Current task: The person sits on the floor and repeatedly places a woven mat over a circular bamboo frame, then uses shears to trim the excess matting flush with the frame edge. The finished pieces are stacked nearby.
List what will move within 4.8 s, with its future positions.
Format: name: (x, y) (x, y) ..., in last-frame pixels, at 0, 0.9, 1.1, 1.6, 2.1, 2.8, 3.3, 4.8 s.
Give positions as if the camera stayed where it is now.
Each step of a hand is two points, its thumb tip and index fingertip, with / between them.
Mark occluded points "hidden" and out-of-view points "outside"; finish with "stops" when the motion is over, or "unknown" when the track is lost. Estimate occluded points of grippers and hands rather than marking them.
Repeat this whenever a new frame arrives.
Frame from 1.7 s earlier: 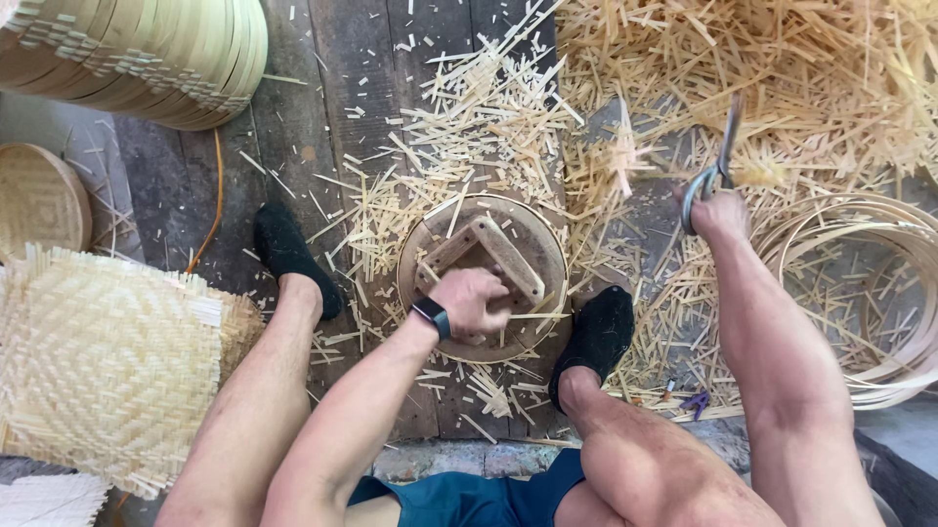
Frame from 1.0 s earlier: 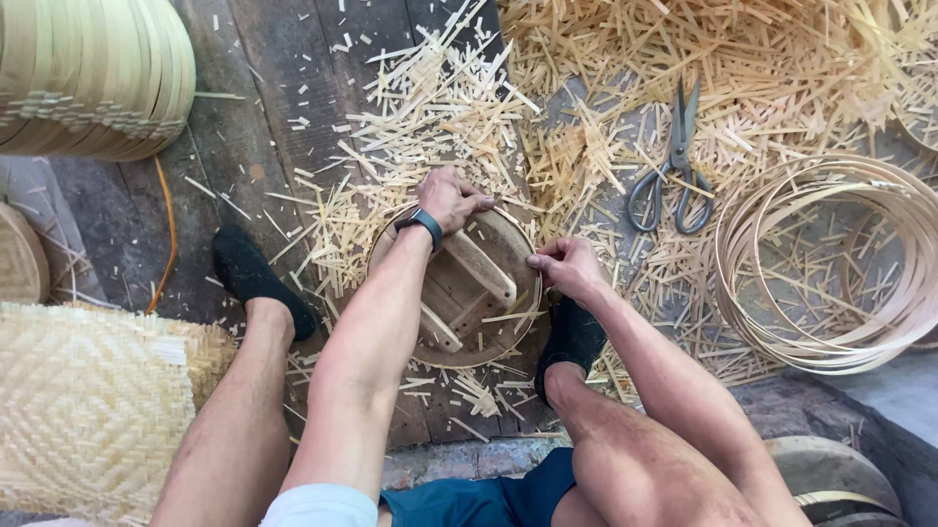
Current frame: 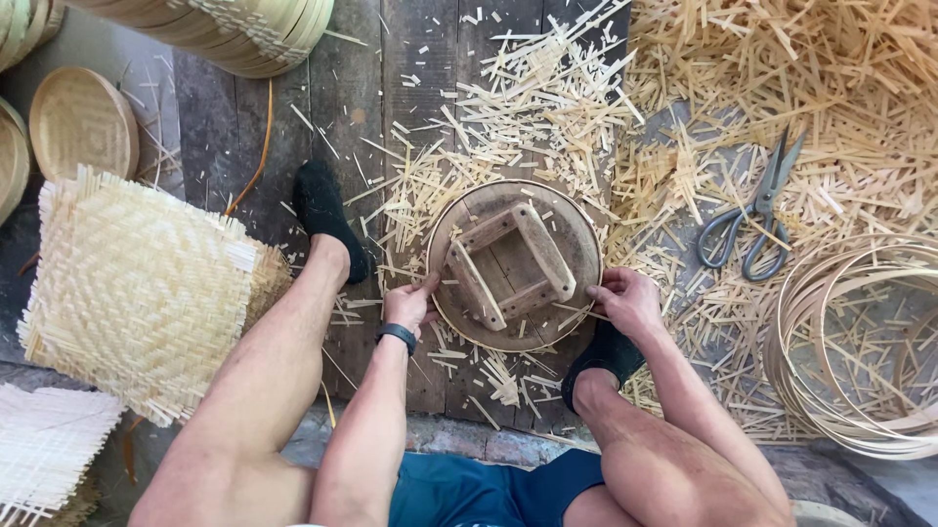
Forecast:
round wooden mold with feet: (514, 266) (522, 228) (556, 205) (637, 286) (621, 248) (507, 234) stops
round woven bamboo tray: (514, 266) (517, 227) (508, 188) (451, 158) (504, 209) (546, 101) outside hidden
woven bamboo mat: (139, 293) (139, 293) (139, 293) (139, 293) (139, 293) (139, 293) (139, 293) (362, 173)
left hand: (436, 276)/(434, 285) (478, 276)/(464, 274) (488, 260)/(456, 248) (354, 181)/(364, 170) (415, 154)/(422, 181) (470, 195)/(474, 180) outside (348, 279)/(359, 248)
right hand: (591, 287)/(597, 276) (570, 243)/(588, 222) (549, 203)/(533, 196) (700, 236)/(640, 210) (637, 268)/(593, 264) (628, 290)/(625, 295) (627, 287)/(626, 293) (663, 242)/(627, 251)

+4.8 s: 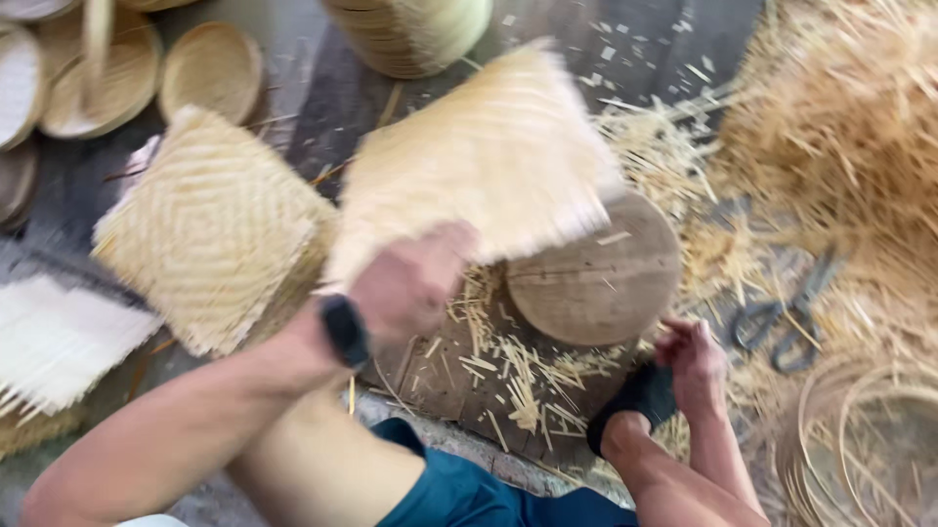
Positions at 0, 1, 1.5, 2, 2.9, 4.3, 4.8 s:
woven bamboo mat: (476, 176) (582, 271) (637, 301) (585, 265) stops
thin bamboo hoop: hidden hidden hidden hidden outside (708, 267) (687, 291)
left hand: (444, 261)/(463, 237) (506, 256)/(489, 251) (610, 366)/(612, 361) (510, 258)/(498, 248) (535, 216)/(495, 183) (535, 259)/(551, 301) (533, 240)/(550, 271)
right hand: (704, 321)/(667, 320) (613, 307)/(655, 278) (571, 320)/(587, 279) (612, 320)/(633, 284) outside (901, 321)/(842, 324) (884, 319)/(825, 331)

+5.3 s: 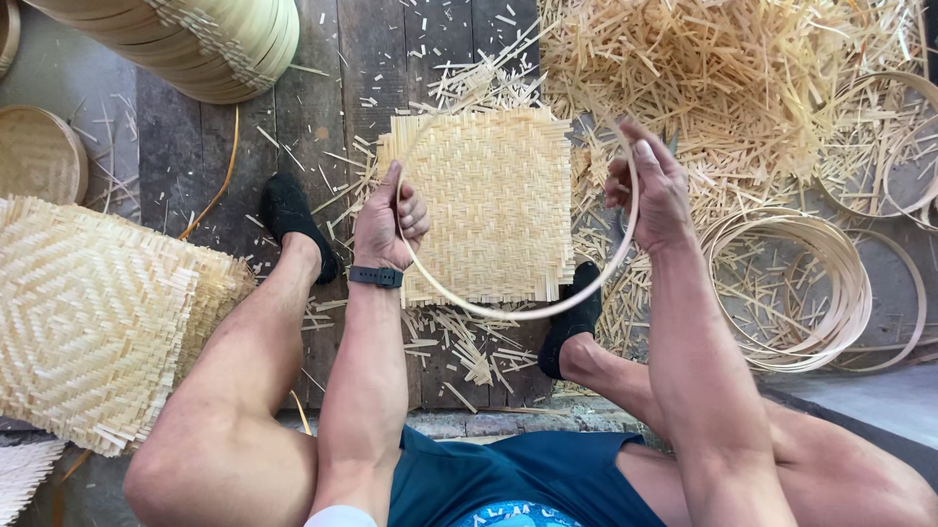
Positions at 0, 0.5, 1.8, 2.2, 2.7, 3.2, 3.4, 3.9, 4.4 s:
woven bamboo mat: (478, 206) (478, 206) (478, 206) (478, 206) (478, 178) (476, 195) (481, 209) (483, 221) (477, 229)
thin bamboo hoop: (516, 198) (496, 216) (478, 194) (480, 206) (480, 189) (477, 200) (482, 212) (483, 223) (477, 231)
left hand: (391, 162)/(405, 193) (376, 178)/(386, 208) (401, 214)/(393, 206) (404, 229)/(399, 223) (464, 123)/(457, 106) (460, 133)/(464, 137) (462, 132)/(460, 146) (465, 142)/(456, 153) (420, 162)/(412, 185)
right hand: (642, 144)/(617, 143) (584, 163)/(575, 146) (554, 186)/(562, 184) (553, 193)/(561, 191) (446, 271)/(439, 222) (487, 148)/(490, 117) (486, 132)/(493, 142) (529, 146)/(531, 178) (529, 156)/(531, 188)

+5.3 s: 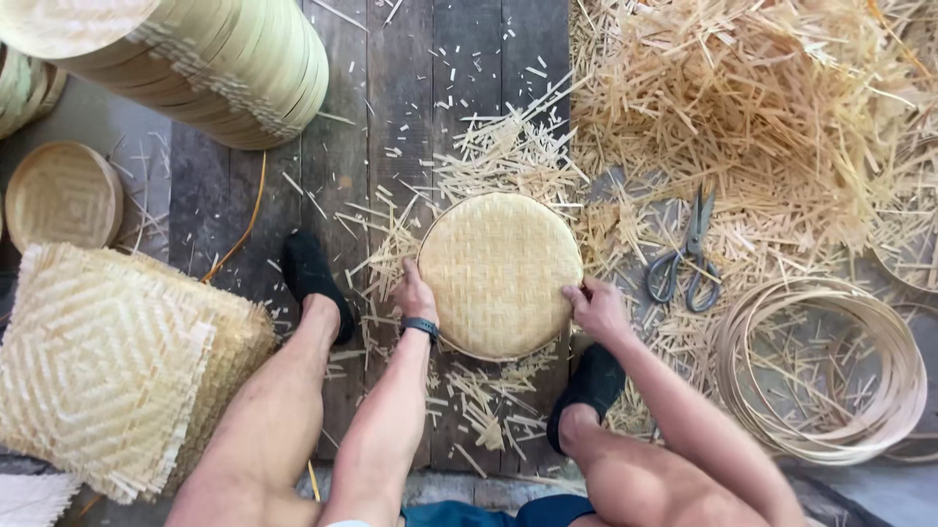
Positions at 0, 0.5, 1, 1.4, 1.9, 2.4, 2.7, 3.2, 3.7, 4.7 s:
metal shears: (690, 253) (690, 253) (681, 235) (674, 260) (602, 269) (615, 262) (596, 240) (614, 243) (612, 263) (590, 248)
round wooden mold with feet: hidden (517, 263) (506, 275) (517, 260) (514, 262) (513, 267) (516, 267) (513, 274) (506, 277) (498, 281)
woven bamboo mat: (500, 275) (516, 270) (506, 277) (518, 262) (514, 263) (514, 266) (517, 267) (514, 273) (507, 277) (499, 281)
thin bamboo hoop: (500, 277) (516, 270) (506, 278) (517, 263) (514, 264) (513, 267) (516, 267) (513, 274) (506, 277) (498, 281)
left hand: (404, 255)/(420, 267) (391, 216)/(436, 227) (500, 241)/(453, 230) (562, 284)/(539, 229) (557, 287)/(541, 232) (547, 309)/(553, 246) (542, 317)/(556, 256) (523, 326)/(556, 274) (537, 314)/(517, 260) (518, 338)/(519, 274)
right hand: (564, 286)/(571, 284) (641, 230)/(602, 237) (646, 269)/(657, 267) (656, 282)/(657, 278) (602, 289)/(629, 278) (619, 272)/(641, 272) (603, 261)/(628, 249) (619, 262)/(648, 246) (621, 273)/(635, 264) (593, 263)/(619, 246)

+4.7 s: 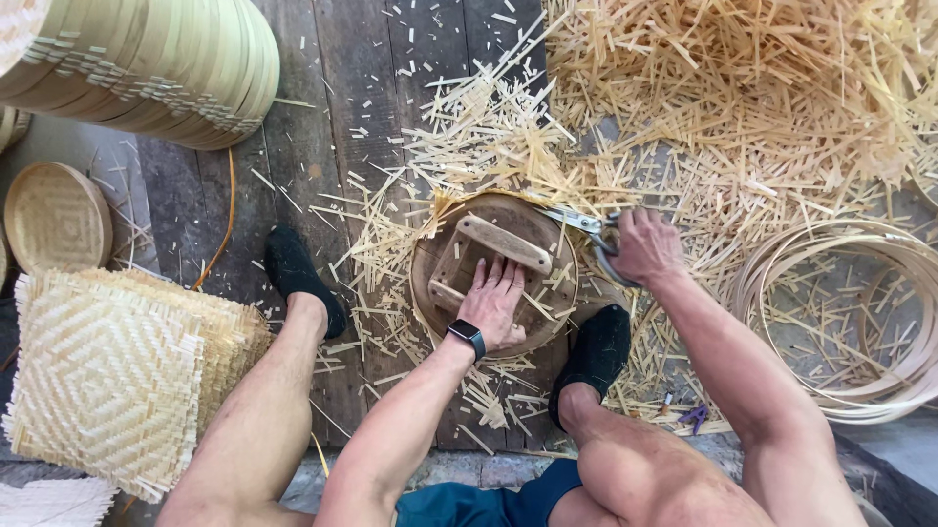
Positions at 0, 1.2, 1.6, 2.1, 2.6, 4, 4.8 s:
metal shears: (592, 228) (572, 230) (571, 227) (570, 227) (563, 226) (586, 221) (672, 209)
round wooden mold with feet: (494, 274) (476, 278) (478, 276) (476, 279) (475, 281) (483, 277) (506, 287)
woven bamboo mat: (494, 274) (476, 278) (478, 276) (476, 279) (475, 281) (483, 277) (506, 287)
thin bamboo hoop: (494, 274) (476, 278) (478, 276) (476, 279) (475, 281) (483, 277) (506, 287)
left hand: (520, 332)/(516, 264) (528, 300)/(489, 235) (521, 318)/(508, 245) (500, 337)/(520, 269) (526, 297)/(483, 249) (503, 341)/(509, 278) (525, 205)/(513, 205)
right hand: (599, 244)/(627, 221) (596, 247)/(611, 222) (595, 240)/(608, 221) (600, 245)/(610, 222) (594, 243)/(604, 225) (610, 237)/(631, 234) (574, 270)/(577, 271)

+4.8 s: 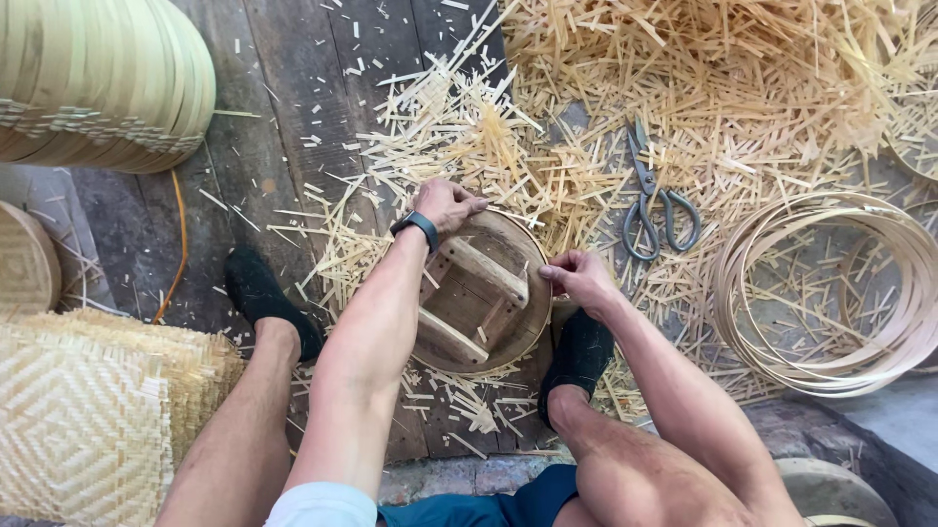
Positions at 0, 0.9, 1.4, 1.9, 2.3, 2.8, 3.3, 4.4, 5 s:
round wooden mold with feet: (473, 291) (456, 288) (461, 280) (457, 242) (447, 245) (550, 281) (523, 241) (479, 233) (479, 233)
woven bamboo mat: (473, 291) (453, 291) (457, 285) (454, 245) (425, 247) (363, 223) (403, 243) (440, 210) outside
thin bamboo hoop: (473, 291) (453, 291) (457, 285) (454, 245) (425, 247) (363, 223) (403, 243) (440, 210) outside
left hand: (486, 204)/(475, 204) (375, 268)/(369, 267) (383, 315)/(389, 321) (436, 326)/(434, 328) (412, 327)/(388, 322) (279, 267)/(301, 254) (282, 222)/(317, 239) (465, 317)/(480, 286) outside
right hand: (542, 269)/(545, 268) (549, 253)/(567, 240) (536, 300)/(540, 287) (533, 279)/(542, 277) (469, 281)/(471, 247) (608, 236)/(555, 234) (553, 249)/(506, 253) (571, 289)/(572, 277) (568, 299)/(570, 290)

